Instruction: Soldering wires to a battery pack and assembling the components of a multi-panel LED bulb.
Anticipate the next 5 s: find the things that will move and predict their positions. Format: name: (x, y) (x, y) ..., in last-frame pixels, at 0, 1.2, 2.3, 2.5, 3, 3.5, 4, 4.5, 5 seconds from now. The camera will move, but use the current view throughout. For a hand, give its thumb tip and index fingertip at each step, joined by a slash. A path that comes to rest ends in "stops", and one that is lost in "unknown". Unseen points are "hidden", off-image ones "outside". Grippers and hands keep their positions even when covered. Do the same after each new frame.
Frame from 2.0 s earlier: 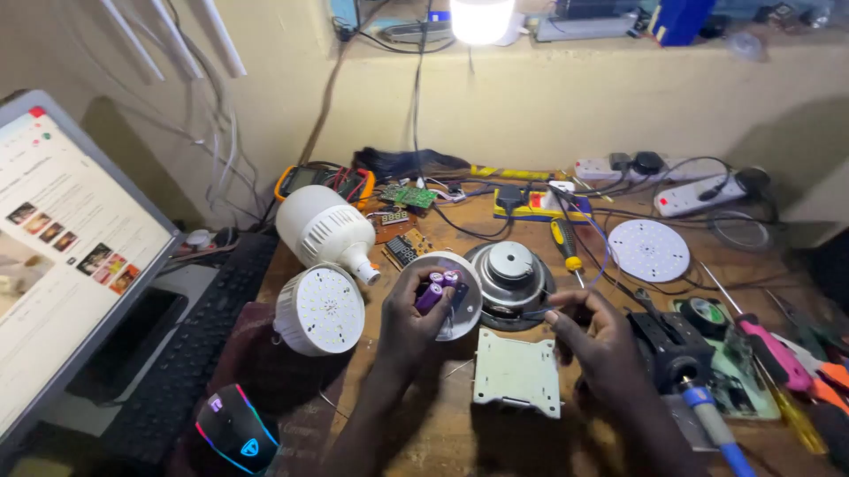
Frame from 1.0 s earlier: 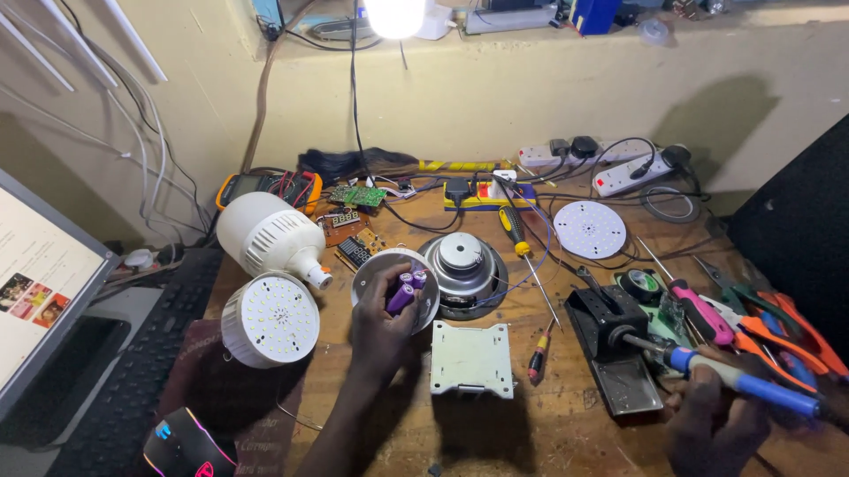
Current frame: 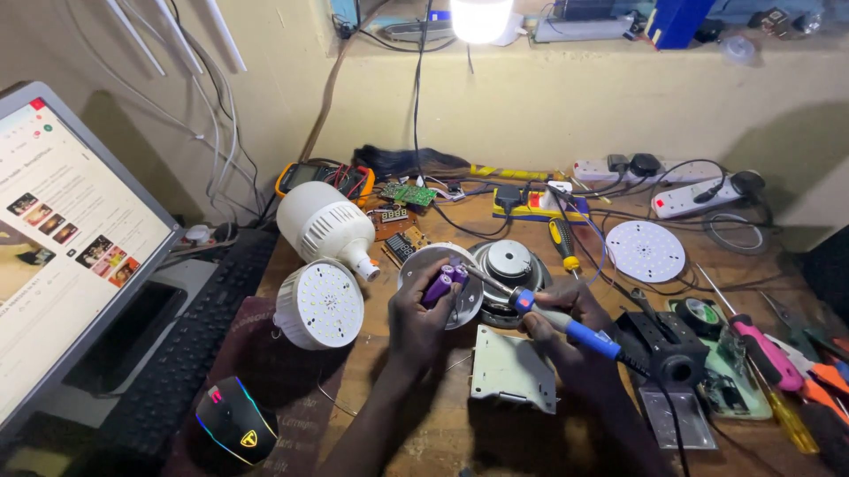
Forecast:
blue and grey soldering iron: (554, 318) (559, 314) (517, 278) (506, 293) (522, 292) (516, 290) (516, 259) (451, 232) (455, 231)
purple battery pack: (443, 284) (438, 286) (409, 274) (412, 274) (413, 270) (414, 269) (416, 265) (411, 259) (408, 266)
open white bulb housing: (444, 285) (443, 284) (421, 269) (421, 269) (422, 268) (421, 268) (412, 262) stops
left hand: (455, 289)/(450, 259) (451, 291)/(447, 266) (399, 259)/(399, 253) (401, 263)/(400, 251) (412, 280)/(396, 261) (419, 279)/(395, 271) (412, 277)/(405, 264) (400, 275)/(400, 270) (403, 278)/(403, 254)
right hand: (532, 319)/(539, 305) (536, 315)/(551, 302) (488, 268)/(490, 252) (488, 285)/(481, 275) (506, 282)/(503, 274) (502, 283)/(499, 274) (494, 253)/(503, 230) (430, 256)/(433, 199) (434, 252)/(439, 202)

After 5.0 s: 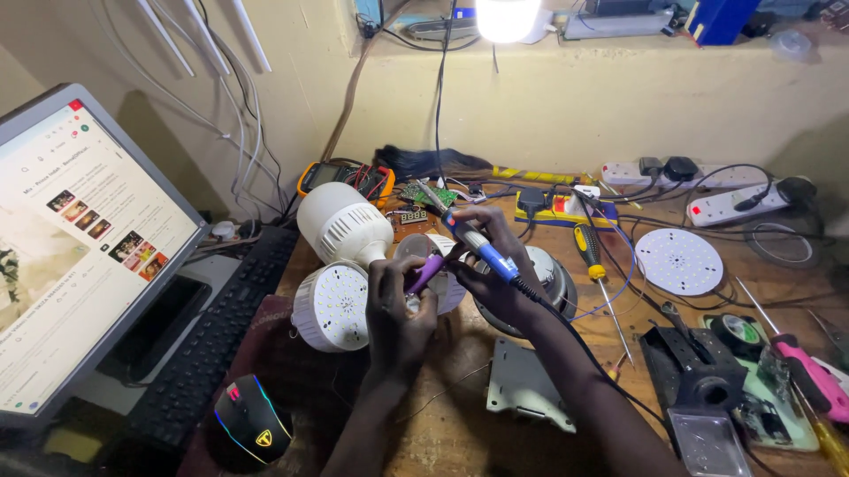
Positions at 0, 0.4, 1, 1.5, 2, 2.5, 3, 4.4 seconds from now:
blue and grey soldering iron: (474, 241) (472, 248) (457, 265) (458, 267) (518, 305) (515, 327) (505, 332) (510, 337)
purple battery pack: (424, 274) (424, 275) (419, 290) (421, 293) (405, 279) stops
right hand: (452, 261)/(458, 210) (450, 268)/(453, 218) (438, 279)/(429, 243) (443, 271)/(434, 242) (489, 301)/(495, 288) (487, 315)/(487, 308) (476, 323)/(484, 314) (480, 323)/(481, 318)

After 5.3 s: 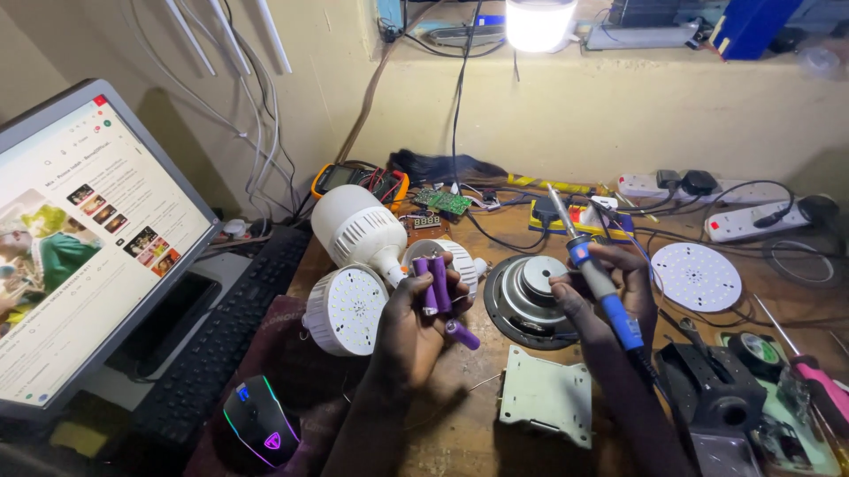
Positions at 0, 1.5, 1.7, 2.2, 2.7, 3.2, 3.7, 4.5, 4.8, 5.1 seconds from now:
blue and grey soldering iron: (597, 280) (593, 253) (595, 252) (606, 251) (621, 253) (622, 247) (623, 244) (607, 252) stops
purple battery pack: (436, 291) (543, 260) (543, 256) (551, 257) (550, 261) (552, 260) (553, 261) (538, 255) stops
left hand: (429, 277)/(448, 259) (546, 268)/(539, 247) (548, 263)/(538, 244) (559, 268)/(559, 241) (559, 271)/(560, 246) (562, 267)/(561, 247) (561, 262)/(560, 242) (551, 254)/(536, 225) (530, 280)/(508, 230) (486, 364)/(491, 348)
right hand: (554, 285)/(594, 246) (561, 267)/(594, 223) (561, 265)/(594, 223) (562, 265)/(604, 224) (578, 251)/(621, 225) (577, 250)/(625, 219) (577, 250)/(625, 217) (562, 264)/(609, 224) (566, 262)/(611, 224) (562, 262)/(602, 227)

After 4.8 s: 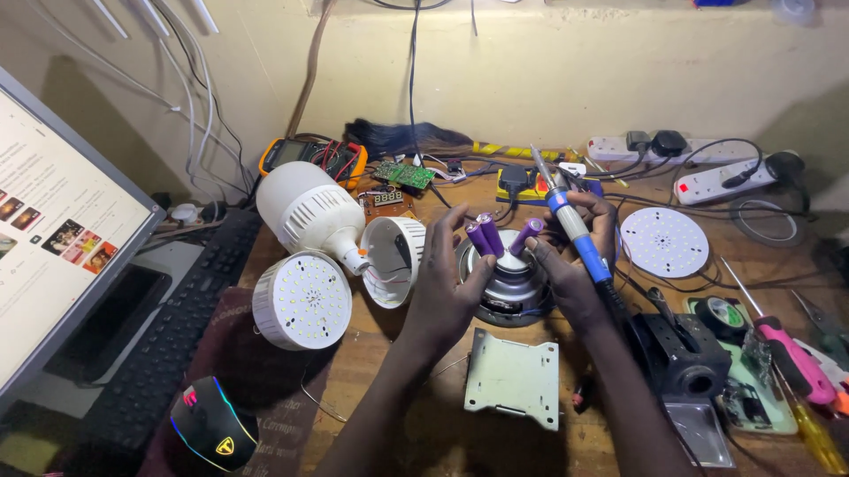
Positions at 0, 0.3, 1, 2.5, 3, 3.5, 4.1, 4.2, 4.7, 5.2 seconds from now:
blue and grey soldering iron: (573, 225) (572, 225) (570, 225) (615, 206) (578, 159) (575, 184) (603, 170) (585, 165) (620, 190) (604, 199)
purple battery pack: (500, 237) (502, 238) (502, 239) (537, 230) stops
thin solder wire: (451, 364) (451, 364) hidden (534, 218) (536, 214) (532, 228) (536, 214) (536, 215) (548, 210) (509, 238)
left hand: (490, 260)/(466, 206) (450, 350)/(454, 333) (441, 377)/(425, 364) (527, 238)/(542, 188) (525, 233)/(545, 200) (528, 227)/(546, 200) (526, 227)/(546, 201) (523, 231)/(548, 200) (522, 228)/(538, 178) (554, 217)/(544, 204)
right hand: (531, 236)/(578, 193) (526, 237)/(567, 198) (527, 238)/(567, 200) (568, 220)/(622, 177) (550, 173)/(573, 133) (546, 195)/(564, 162) (554, 171)/(596, 140) (558, 173)/(579, 142) (568, 186)/(618, 159) (539, 199)/(603, 165)

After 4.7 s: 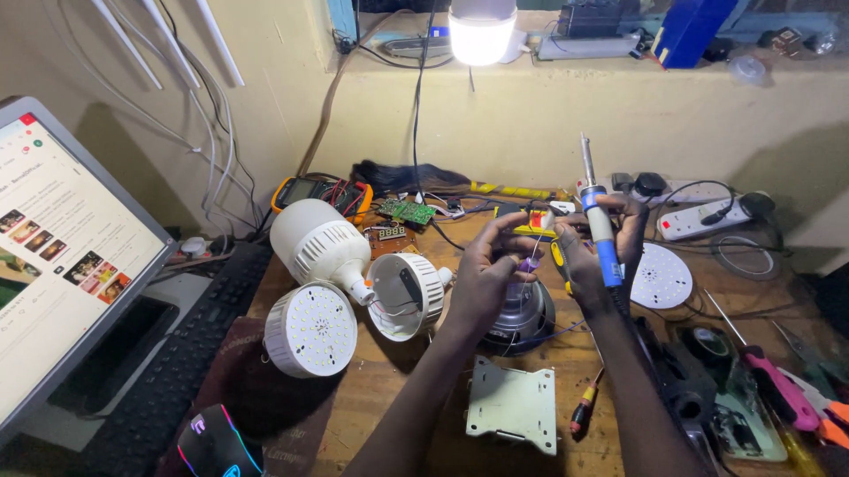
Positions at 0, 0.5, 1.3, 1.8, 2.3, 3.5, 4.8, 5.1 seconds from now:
blue and grey soldering iron: (600, 227) (585, 234) (628, 260) (637, 316) (629, 319) stops
thin solder wire: (536, 244) (502, 268) (486, 276) (491, 280) (492, 282) (496, 284) stops
left hand: (514, 260)/(528, 216) (542, 250)/(534, 239) (511, 232)/(511, 233) (509, 231)/(508, 237) (512, 233)/(509, 238) (517, 232)/(513, 240) (524, 237)/(518, 242) (525, 237)/(520, 242)
right hand: (554, 223)/(596, 200) (528, 234)/(583, 205) (600, 245)/(628, 232) (607, 300)/(625, 299) (599, 304)/(615, 299) stops

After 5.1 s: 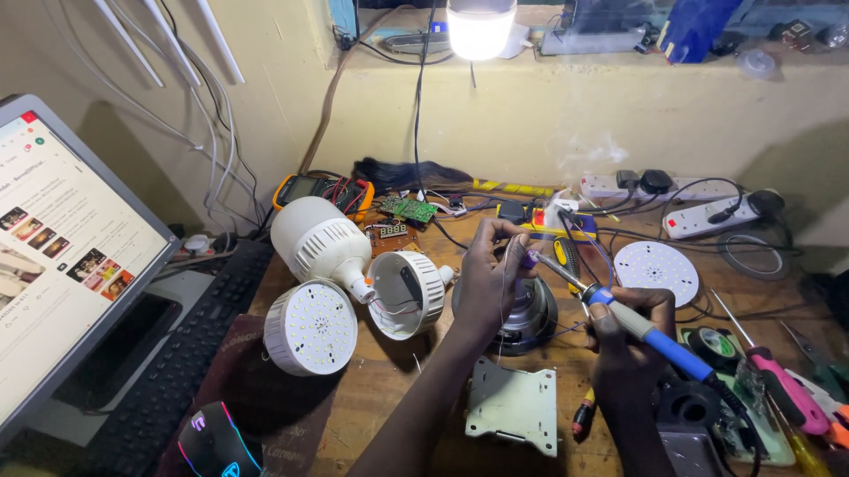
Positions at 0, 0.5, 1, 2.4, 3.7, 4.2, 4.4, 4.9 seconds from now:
blue and grey soldering iron: (631, 319) (631, 319) (631, 321) (637, 316) (644, 310) stops
right hand: (602, 304)/(619, 301) (602, 306)/(617, 299) (601, 306)/(616, 302) (608, 300)/(622, 295) (617, 295)/(627, 292) stops

